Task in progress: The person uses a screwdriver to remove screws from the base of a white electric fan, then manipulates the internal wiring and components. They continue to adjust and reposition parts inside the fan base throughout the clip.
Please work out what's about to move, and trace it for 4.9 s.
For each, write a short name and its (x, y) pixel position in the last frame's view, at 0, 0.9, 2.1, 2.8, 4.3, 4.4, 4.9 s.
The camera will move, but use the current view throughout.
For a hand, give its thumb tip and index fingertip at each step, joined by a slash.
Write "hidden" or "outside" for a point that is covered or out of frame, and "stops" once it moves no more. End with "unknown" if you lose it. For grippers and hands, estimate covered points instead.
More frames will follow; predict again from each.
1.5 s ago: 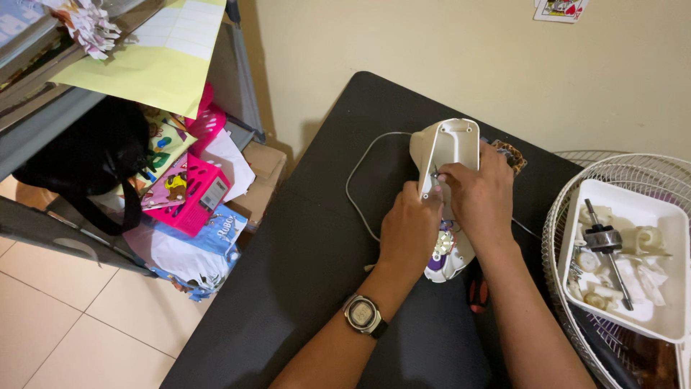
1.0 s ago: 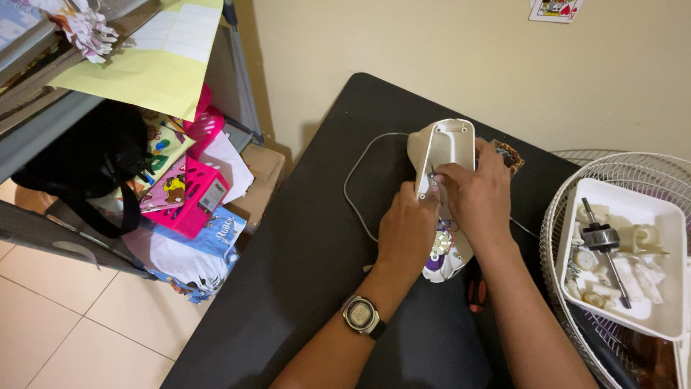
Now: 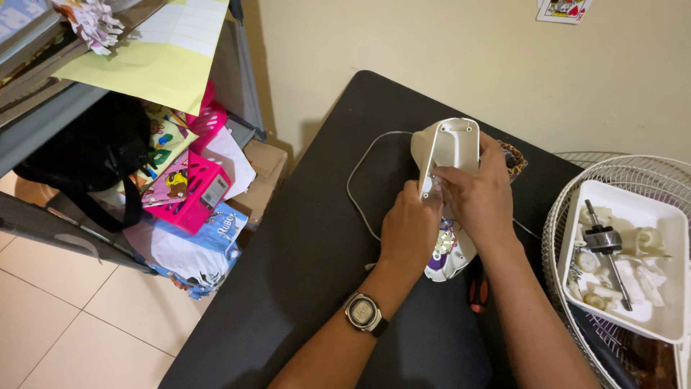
right hand: (438, 185)/(437, 169) (438, 178)/(441, 165) (438, 184)/(439, 167) (450, 184)/(449, 171) (449, 175)/(445, 167) (449, 176)/(445, 167) (458, 180)/(456, 162)

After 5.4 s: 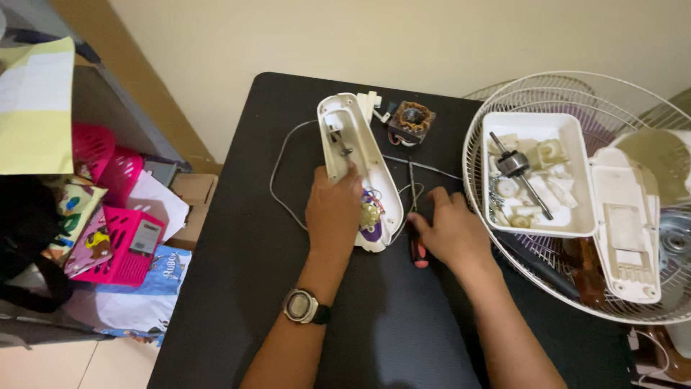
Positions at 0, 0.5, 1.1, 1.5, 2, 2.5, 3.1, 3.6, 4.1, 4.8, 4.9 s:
red and black screwdriver: (416, 219) (435, 208) (525, 198) (555, 169) (492, 159) (432, 142) (385, 130) (376, 130) (375, 127) (367, 132) (376, 127)
right hand: (412, 217)/(434, 198) (432, 220)/(441, 203) (544, 187)/(559, 173) (608, 146)/(619, 143) (525, 146)/(540, 137) (465, 148)/(496, 133) (410, 122)/(426, 107) (404, 121)/(418, 96) (402, 117)/(412, 96) (382, 109)/(387, 79) (397, 110)/(408, 86)

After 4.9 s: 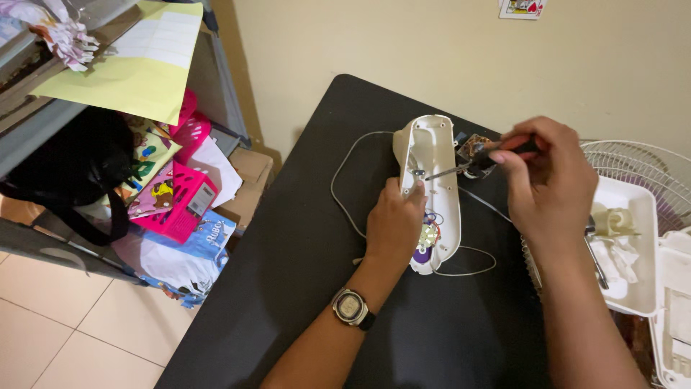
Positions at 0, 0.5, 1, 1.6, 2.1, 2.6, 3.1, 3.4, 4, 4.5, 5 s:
red and black screwdriver: (483, 160) (496, 190) (487, 191) (482, 188) (477, 185) (468, 185) (463, 184) (467, 179) (463, 186) (462, 193) (478, 193)
right hand: (502, 149)/(523, 130) (521, 191)/(553, 189) (510, 195)/(544, 196) (501, 192)/(531, 189) (486, 187)/(517, 180) (458, 200)/(493, 184) (468, 199)/(483, 177) (468, 190)/(486, 173) (473, 203)/(488, 188) (474, 212)/(472, 189) (481, 205)/(499, 199)

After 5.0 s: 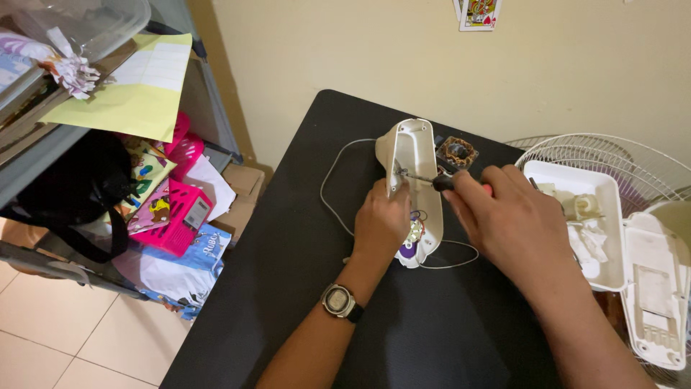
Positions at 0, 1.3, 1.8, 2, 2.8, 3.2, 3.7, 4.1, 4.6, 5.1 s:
red and black screwdriver: (446, 183) (453, 178) (452, 179) (454, 183) (454, 180) (459, 184) (466, 192) (469, 191) (469, 185) (465, 181)
small metal screw: (402, 173) (414, 171) (417, 171) (416, 170) (419, 169) (420, 170) (426, 171) (431, 172) stops
left hand: (408, 199)/(407, 182) (401, 196)/(398, 156) (404, 196)/(399, 157) (404, 197)/(399, 158) (403, 197)/(399, 159) (404, 196)/(398, 158) (404, 198)/(399, 162) (403, 204)/(401, 165) stops
right hand: (449, 193)/(465, 187) (457, 188)/(470, 175) (457, 192)/(463, 173) (458, 195)/(477, 184) (455, 190)/(475, 184) (459, 197)/(474, 190) (459, 202)/(482, 200) (468, 205)/(482, 189) (472, 197)/(488, 174) (458, 192)/(484, 168)

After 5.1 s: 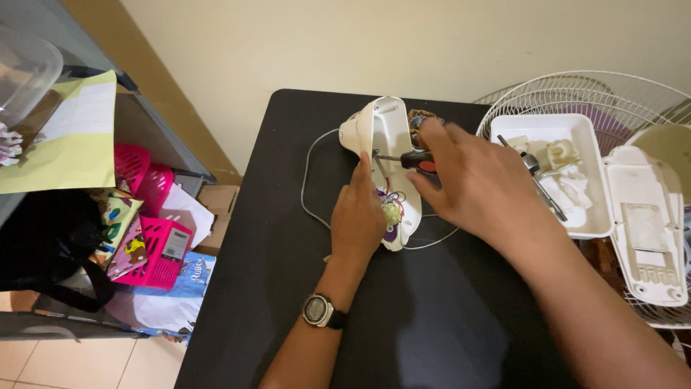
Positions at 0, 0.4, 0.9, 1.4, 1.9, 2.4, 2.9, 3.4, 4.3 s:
white plastic fan housing: (389, 173) (388, 172) (385, 169) (387, 171) (386, 170) (386, 170) (379, 171) (383, 166) (372, 172)
red and black screwdriver: (415, 160) (416, 163) (419, 163) (416, 164) (420, 169) (419, 165) (413, 172) (411, 168) (419, 177)
left hand: (372, 193)/(360, 155) (370, 193)/(360, 156) (371, 195)/(356, 155) (373, 196)/(359, 156) (372, 198)/(358, 157) (373, 197)/(356, 156) (370, 188)/(361, 124) (365, 184)/(362, 131) (336, 175)/(349, 123)
right hand: (410, 174)/(433, 142) (417, 166)/(441, 160) (417, 171)/(448, 176) (413, 173)/(420, 161) (413, 174)/(434, 173) (418, 173)/(437, 171) (415, 186)/(430, 174) (409, 179)/(430, 185) (425, 190)/(437, 179)

